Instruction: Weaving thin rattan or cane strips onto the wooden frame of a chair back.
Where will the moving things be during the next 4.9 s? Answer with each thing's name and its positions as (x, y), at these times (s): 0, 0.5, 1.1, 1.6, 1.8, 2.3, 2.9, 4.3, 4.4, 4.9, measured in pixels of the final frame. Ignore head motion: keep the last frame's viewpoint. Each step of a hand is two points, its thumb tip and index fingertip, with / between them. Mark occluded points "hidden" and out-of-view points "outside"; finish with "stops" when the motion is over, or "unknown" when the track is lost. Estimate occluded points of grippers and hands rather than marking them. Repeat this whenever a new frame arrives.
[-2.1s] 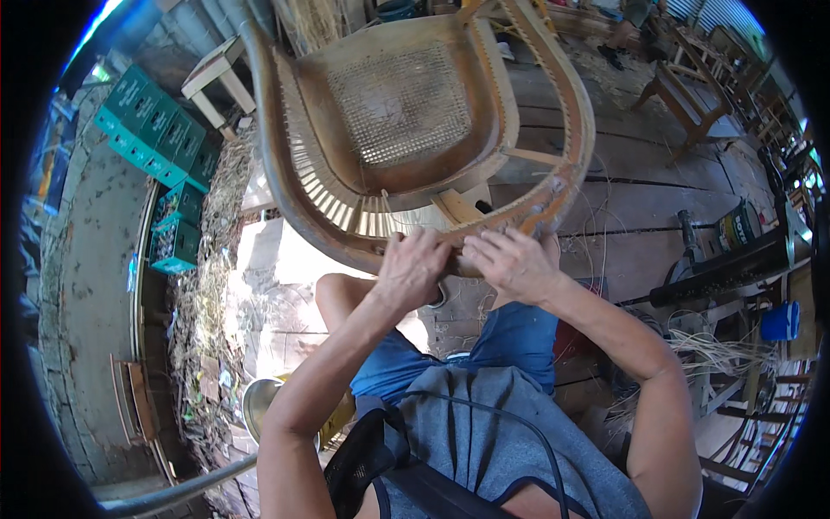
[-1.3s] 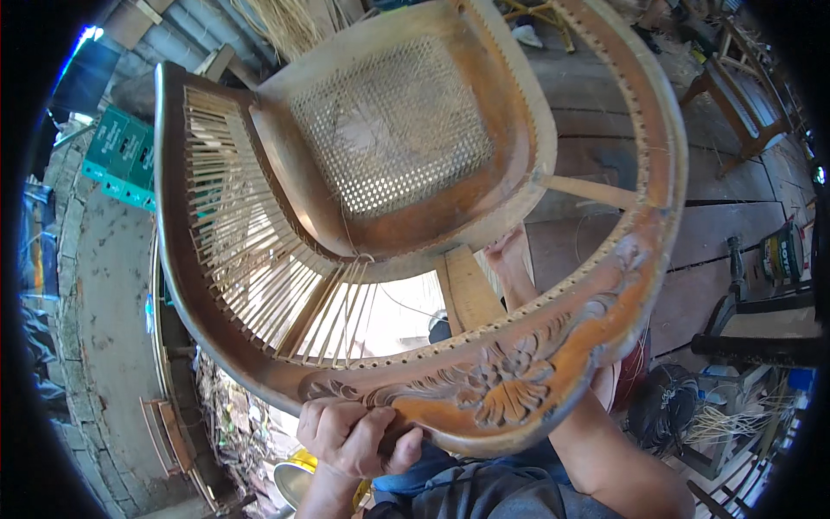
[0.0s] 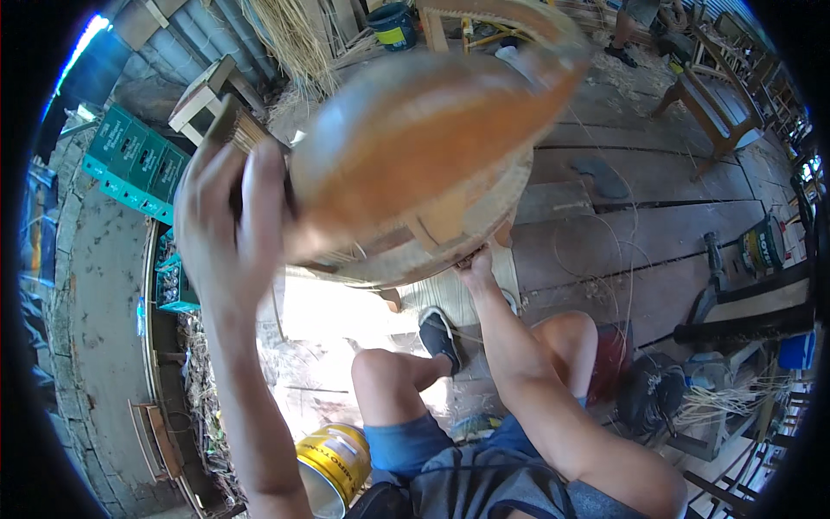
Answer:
carved wooden cane armchair: (415, 188) (318, 199) stops
long thin rattan strip: (375, 286) (375, 286) (375, 286) (375, 286) (375, 286) (375, 286) (380, 186) (367, 172) stops
left hand: (291, 144)/(274, 172) (188, 301)/(221, 276) (366, 364)/(369, 357) (429, 394)/(423, 390) (363, 396)/(371, 383) (306, 291)/(314, 273) (321, 257)/(313, 246) (306, 233)/(308, 216) (304, 234)/(306, 216) (295, 234)/(289, 219)
right hand: (489, 234)/(476, 233) (491, 265)/(486, 260) (509, 354)/(502, 348) (480, 402)/(479, 400) (454, 389)/(450, 384) (378, 300)/(361, 283) (332, 259)/(321, 245) (314, 234)/(312, 228) (315, 234)/(312, 229) (309, 230)/(304, 226)

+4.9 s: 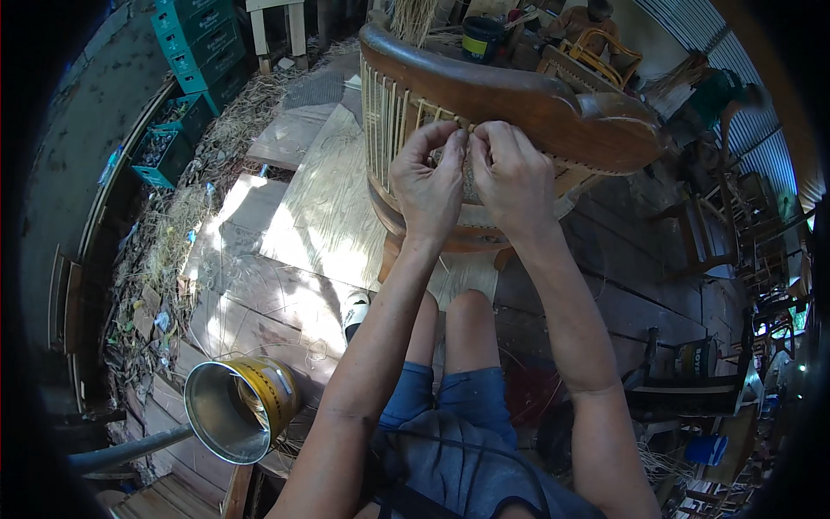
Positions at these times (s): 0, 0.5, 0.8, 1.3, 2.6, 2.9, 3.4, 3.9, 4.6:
long thin rattan strip: (468, 134) (456, 166) (461, 155) (470, 137) (465, 156) (465, 156) (464, 157) (443, 200) (442, 186)
left hand: (458, 137)/(452, 125) (451, 120)/(475, 72) (450, 139)/(448, 124) (461, 138)/(450, 134) (452, 131)/(452, 120) (454, 133)/(453, 121) (457, 128)/(454, 117) (463, 159)/(467, 140) (458, 145)/(459, 133)
right hand: (480, 141)/(485, 136) (484, 143)/(488, 135) (485, 152)/(488, 140) (487, 154)/(493, 146) (488, 152)/(495, 145) (487, 144)/(494, 139) (482, 131)/(494, 135) (479, 178)/(476, 174) (468, 141)/(469, 123)

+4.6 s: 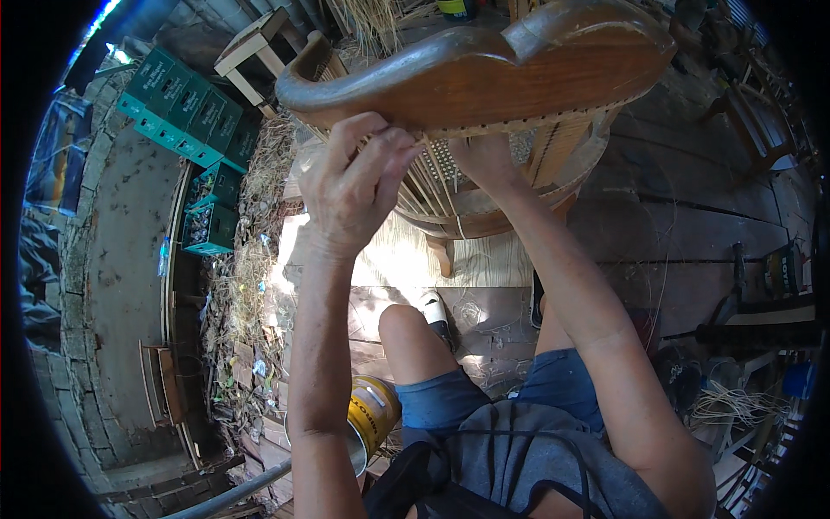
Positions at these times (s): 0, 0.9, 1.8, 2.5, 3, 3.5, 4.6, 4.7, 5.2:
long thin rattan strip: (444, 182) (439, 183) (439, 184) (447, 224) (459, 246) (470, 268) (561, 321) (568, 300) (756, 165)
left hand: (413, 150)/(405, 138) (407, 167)/(418, 153) (404, 155)/(406, 163) (408, 215)/(422, 225) (456, 222)/(466, 234) (458, 223)/(461, 224) (561, 340)/(553, 334) (555, 325)/(546, 309) (600, 111)/(568, 112)
right hand: (449, 123)/(442, 104) (445, 130)/(444, 129) (437, 134)/(438, 133) (475, 229)/(474, 219) (464, 290)/(460, 301) (602, 122)/(601, 75) (546, 264)/(532, 268) (571, 268)/(553, 270) (774, 307)/(728, 324)

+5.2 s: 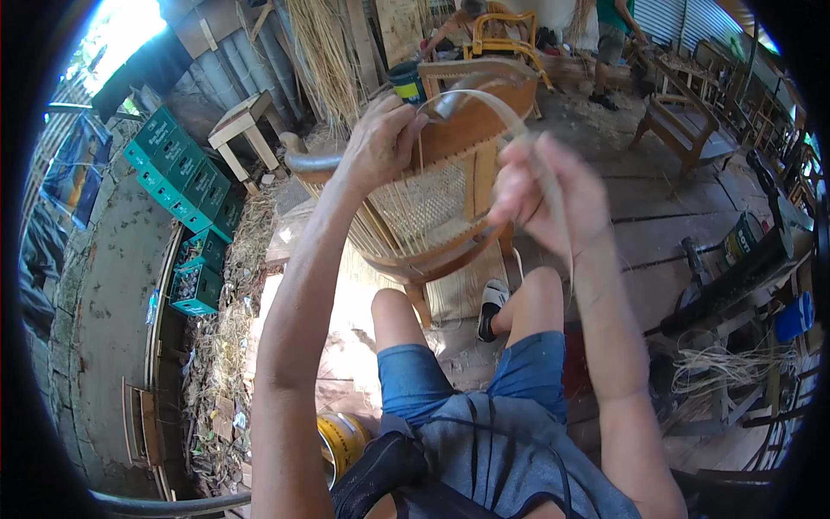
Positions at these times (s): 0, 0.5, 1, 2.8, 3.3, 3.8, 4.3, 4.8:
long thin rattan strip: (493, 101) (430, 150) (455, 168) (543, 142) (407, 207) (472, 241) (455, 266) (403, 217)
left hand: (423, 123)/(410, 129) (402, 105)/(394, 113) (404, 102)/(396, 122) (351, 403)/(356, 406) (390, 249)/(405, 229) (257, 448)/(273, 441) (302, 309)/(309, 292) (377, 102)/(379, 98)
right hand: (527, 147)/(486, 164) (412, 164)/(409, 188) (438, 262)/(442, 271) unknown

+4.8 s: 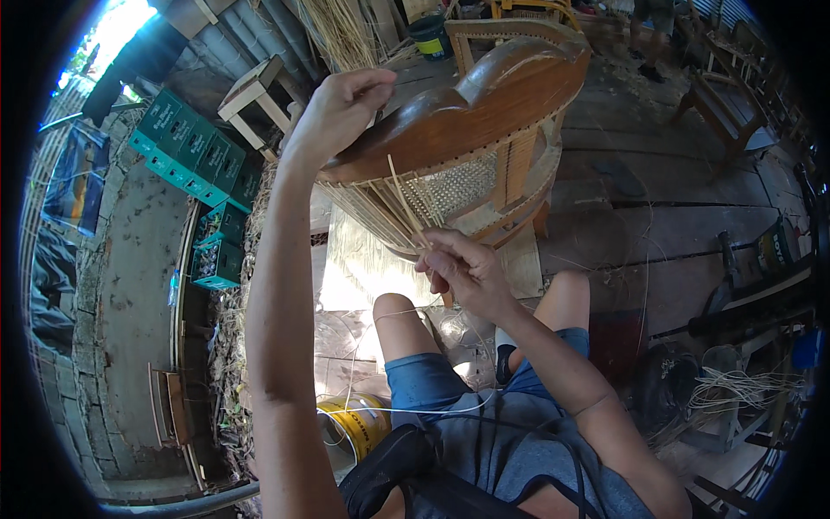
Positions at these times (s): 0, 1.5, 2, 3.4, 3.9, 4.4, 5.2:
long thin rattan strip: (421, 234) (461, 259) (441, 207) (471, 297) (447, 284) (438, 227) (439, 210)
left hand: (381, 83)/(385, 75) (395, 100)/(394, 99) (361, 74)/(373, 78) (187, 79)/(194, 76) (380, 92)/(396, 94) (321, 91)/(323, 100) (374, 86)/(373, 96)
right hand: (434, 255)/(421, 234) (442, 222)/(428, 207) (433, 230)/(425, 226) (476, 352)/(466, 335) (466, 384)/(456, 367) (454, 276)/(444, 269) (472, 260)/(471, 243)

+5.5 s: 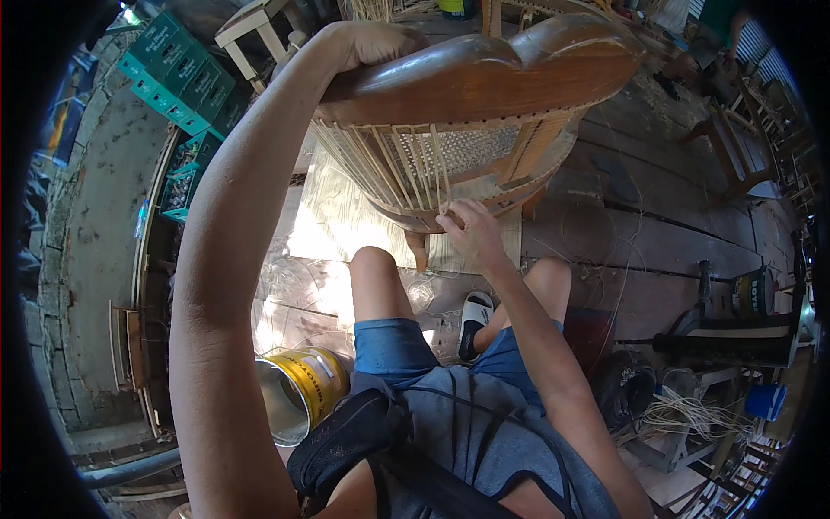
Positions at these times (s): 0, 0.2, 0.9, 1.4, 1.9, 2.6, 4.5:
long thin rattan strip: (441, 169) (439, 162) (438, 145) (437, 150) (439, 168) (436, 151) (417, 157)
left hand: (428, 59)/(437, 57) (423, 51)/(428, 48) (432, 70)/(442, 66) (435, 66)/(443, 63) (412, 39)/(425, 47) (432, 47)/(447, 50) unknown
right hand: (444, 218)/(447, 210) (447, 195)/(448, 191) (441, 146)/(438, 148) (444, 142)/(436, 144) (445, 212)/(439, 224) (439, 145)/(439, 174) unknown

